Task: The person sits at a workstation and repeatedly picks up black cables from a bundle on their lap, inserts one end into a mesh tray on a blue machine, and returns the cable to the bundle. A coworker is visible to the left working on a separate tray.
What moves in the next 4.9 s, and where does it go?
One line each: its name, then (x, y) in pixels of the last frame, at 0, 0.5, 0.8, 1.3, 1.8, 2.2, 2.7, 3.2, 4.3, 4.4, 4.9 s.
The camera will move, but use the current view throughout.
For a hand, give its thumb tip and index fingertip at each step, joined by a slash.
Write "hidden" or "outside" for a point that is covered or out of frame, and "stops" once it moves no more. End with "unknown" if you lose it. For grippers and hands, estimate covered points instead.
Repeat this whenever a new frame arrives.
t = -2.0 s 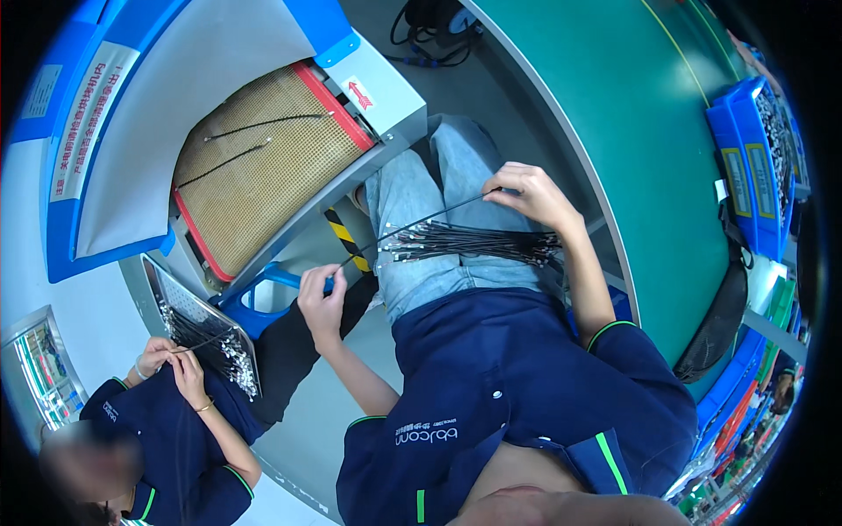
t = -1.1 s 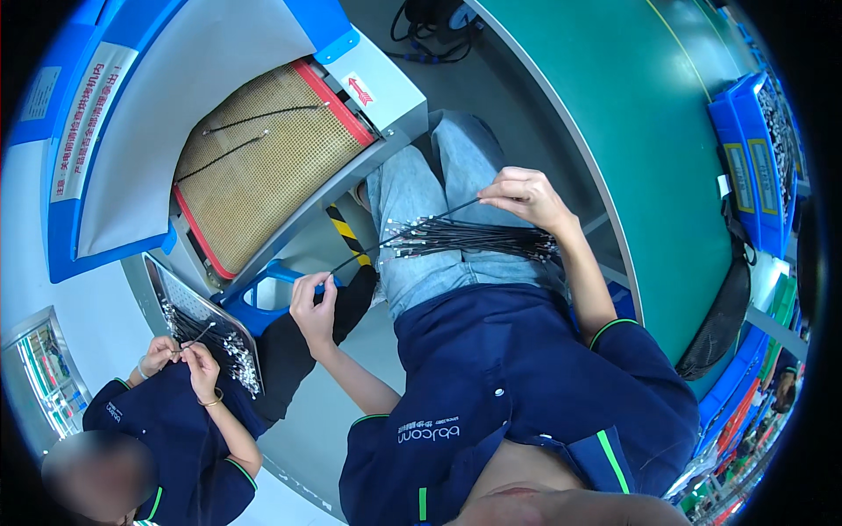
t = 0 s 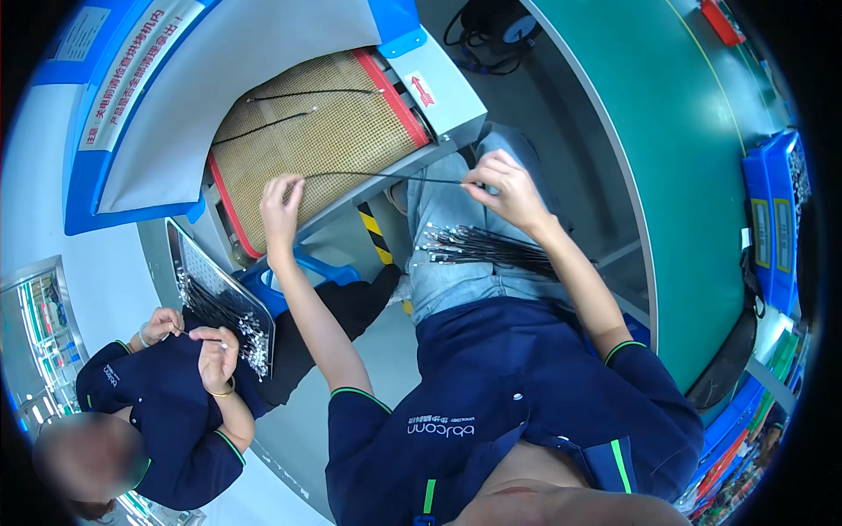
black cable with metal ends: (382, 175) (344, 133) (366, 119) stops
left hand: (301, 183)/(298, 180) (281, 144)/(277, 138) (280, 152)/(272, 139) (422, 241)/(421, 227) (441, 244)/(439, 225) (460, 253)/(460, 240) (463, 254)/(461, 246) (458, 256)/(457, 247) (444, 252)/(447, 246) (443, 254)/(445, 248) (457, 262)/(460, 256)
right hand: (469, 189)/(471, 182) (424, 159)/(426, 148) (467, 183)/(469, 169) (513, 248)/(511, 237) (510, 246)/(512, 240) (505, 250)/(504, 244) (502, 257)/(501, 248) (504, 251)/(502, 244) (517, 244)/(516, 237) (517, 244)/(516, 237) (494, 268)/(488, 254)

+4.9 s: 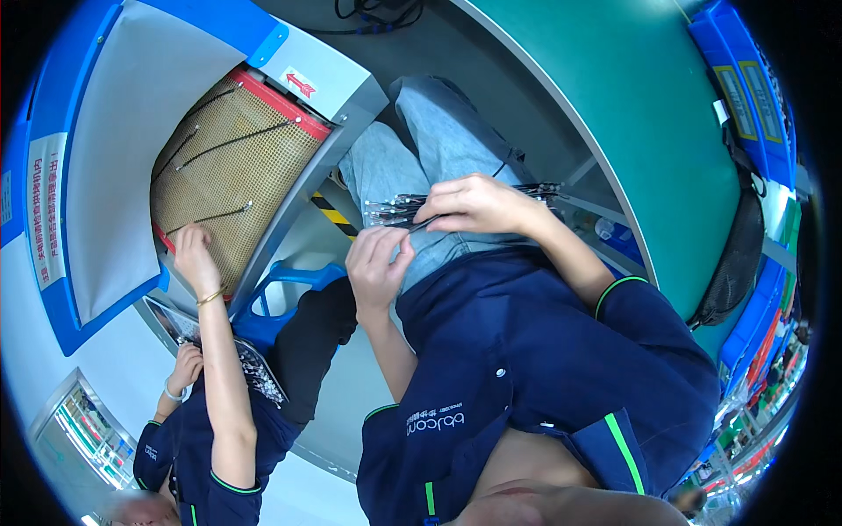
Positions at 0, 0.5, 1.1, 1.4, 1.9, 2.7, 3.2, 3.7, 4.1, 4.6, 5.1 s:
black cable with metal ends: (467, 200) (405, 196) (403, 203) (401, 203) (413, 213) (387, 223) (390, 226) (393, 229) (396, 228) (395, 223) (308, 195)
left hand: (401, 237)/(398, 230) (327, 261)/(322, 260) (319, 267)/(315, 266) (318, 268)/(314, 267) (328, 267)/(324, 266) (312, 282)/(308, 282) (307, 288)/(302, 289) (306, 290)/(302, 290) (304, 292)/(300, 292) (300, 284)/(296, 284) (245, 233)/(240, 229)
right hand: (438, 231)/(426, 219) (478, 168)/(474, 158) (478, 172)/(473, 160) (481, 167)/(471, 154) (489, 151)/(478, 163) (476, 177)/(458, 165) (472, 184)/(466, 174) (485, 190)/(470, 180) (476, 196)/(472, 185) (479, 200)/(476, 191) (421, 169)/(417, 160)

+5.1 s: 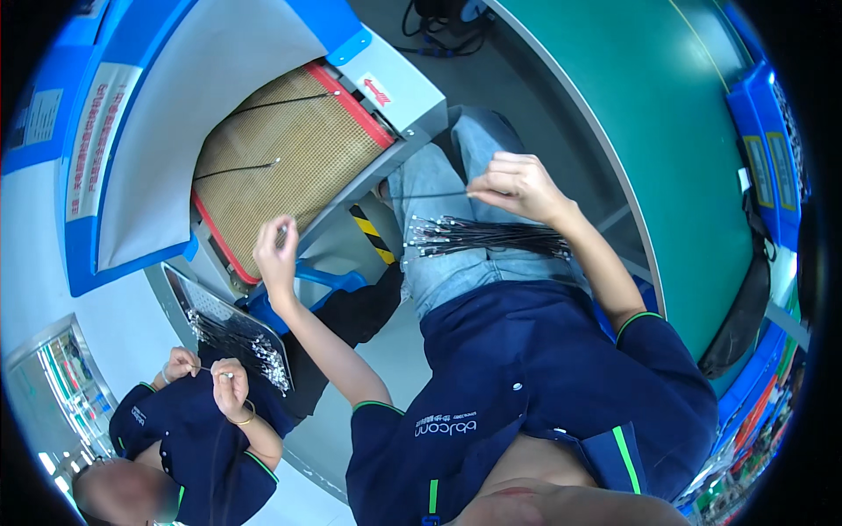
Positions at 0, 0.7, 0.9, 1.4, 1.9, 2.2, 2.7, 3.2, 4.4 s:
black cable with metal ends: (379, 199) (290, 134) (287, 129) (318, 121) stops
black cable with metal ends: hidden hidden hidden hidden hidden hidden (482, 223) (513, 209) (513, 216)
left hand: (290, 224)/(286, 219) (248, 158)/(245, 152) (239, 153)/(232, 143) (366, 210)/(361, 196) (434, 240)/(431, 219) (435, 243)/(432, 232) (430, 254)/(430, 247) (455, 248)/(453, 243) (452, 247)/(451, 239)
right hand: (475, 195)/(474, 187) (378, 150)/(376, 139) (382, 152)/(380, 139) (497, 231)/(499, 220) (499, 233)/(503, 226) (496, 235)/(493, 227) (504, 217)/(495, 208) (474, 246)/(466, 239) (471, 246)/(468, 234)

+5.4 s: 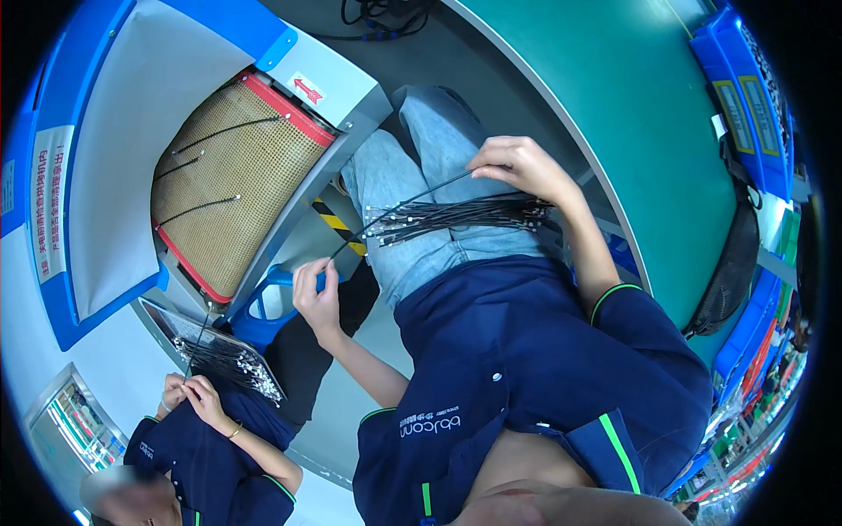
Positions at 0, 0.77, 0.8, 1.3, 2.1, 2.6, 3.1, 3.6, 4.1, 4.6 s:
black cable with metal ends: (401, 204) (396, 218) (396, 219) (390, 234) (349, 218) (242, 172) (228, 159) (222, 138) stops
left hand: (330, 263)/(326, 261) (312, 274)/(307, 272) (311, 275)/(307, 272) (296, 276)/(292, 273) (285, 252)/(281, 248) (207, 186)/(203, 184) (201, 173)/(190, 162) (353, 227)/(348, 213) (385, 242)/(375, 219) (388, 247)/(387, 241)
right hand: (475, 178)/(472, 168) (473, 182)/(472, 175) (473, 183)/(472, 176) (476, 208)/(475, 203) (461, 195)/(461, 188) (341, 159)/(342, 151) (323, 151)/(318, 138) (455, 215)/(457, 203) (450, 225)/(455, 217) (464, 211)/(455, 204)

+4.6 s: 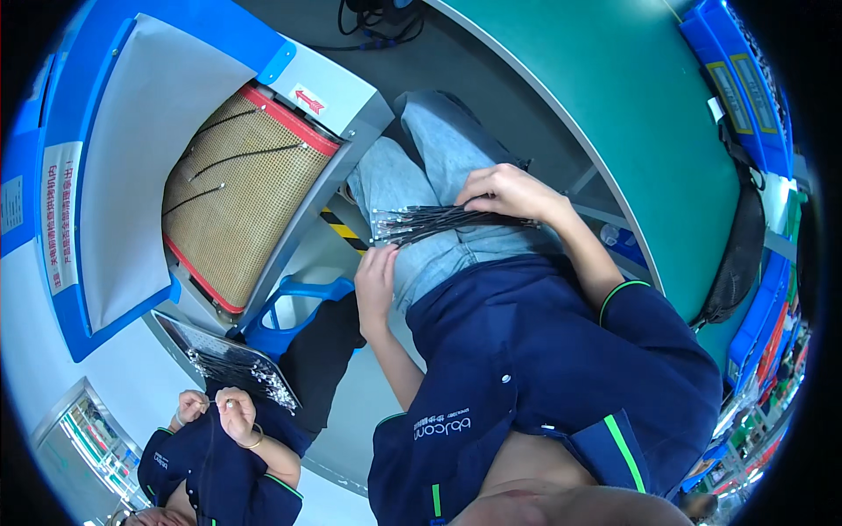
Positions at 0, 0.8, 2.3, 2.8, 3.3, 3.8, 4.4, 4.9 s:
black cable with metal ends: (463, 214) (480, 211) (467, 202) (433, 206) (403, 201) (395, 221) (393, 217) (395, 214)
left hand: (397, 252)/(396, 246) (425, 240)/(422, 237) (411, 241)/(407, 234) (380, 254)/(377, 251) (343, 271)/(339, 268) (333, 282)/(327, 279) (341, 281)/(336, 277) (343, 282)/(338, 278)
right hand: (470, 212)/(461, 205) (435, 236)/(428, 227) (432, 230)/(429, 222) (466, 193)/(468, 184) (475, 159)/(475, 150) (474, 185)/(466, 175) (475, 173)/(469, 166) (469, 174)/(462, 163)

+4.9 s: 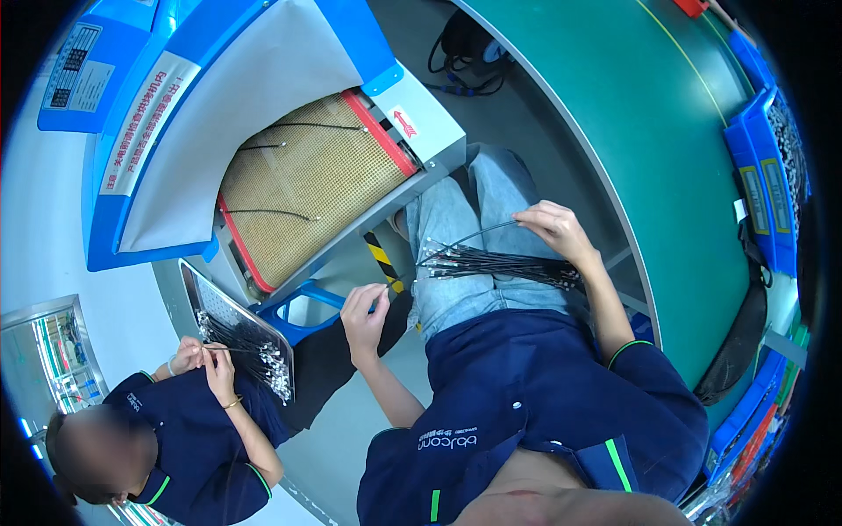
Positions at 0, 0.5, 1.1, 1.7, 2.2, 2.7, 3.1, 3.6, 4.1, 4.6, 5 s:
black cable with metal ends: (450, 246) (453, 250) (447, 255) (450, 256) (451, 258) (454, 261) (452, 261) (416, 216) (341, 164) (338, 155) (338, 155)
left hand: (383, 293)/(380, 288) (375, 295)/(372, 291) (380, 295)/(377, 292) (368, 298)/(365, 295) (361, 300)/(359, 296) (358, 299)/(356, 295) (359, 297)/(357, 294) (329, 242)/(327, 237) (281, 171)/(279, 168) (272, 170)/(262, 159) (417, 259)/(416, 247)
right hand: (521, 228)/(518, 217) (522, 234)/(524, 226) (529, 228)/(530, 218) (523, 230)/(526, 224) (525, 239)/(530, 232) (529, 247)/(533, 242) (531, 249)/(535, 243) (497, 220)/(501, 214) (405, 182)/(408, 175) (434, 207)/(435, 191) (506, 268)/(509, 256)

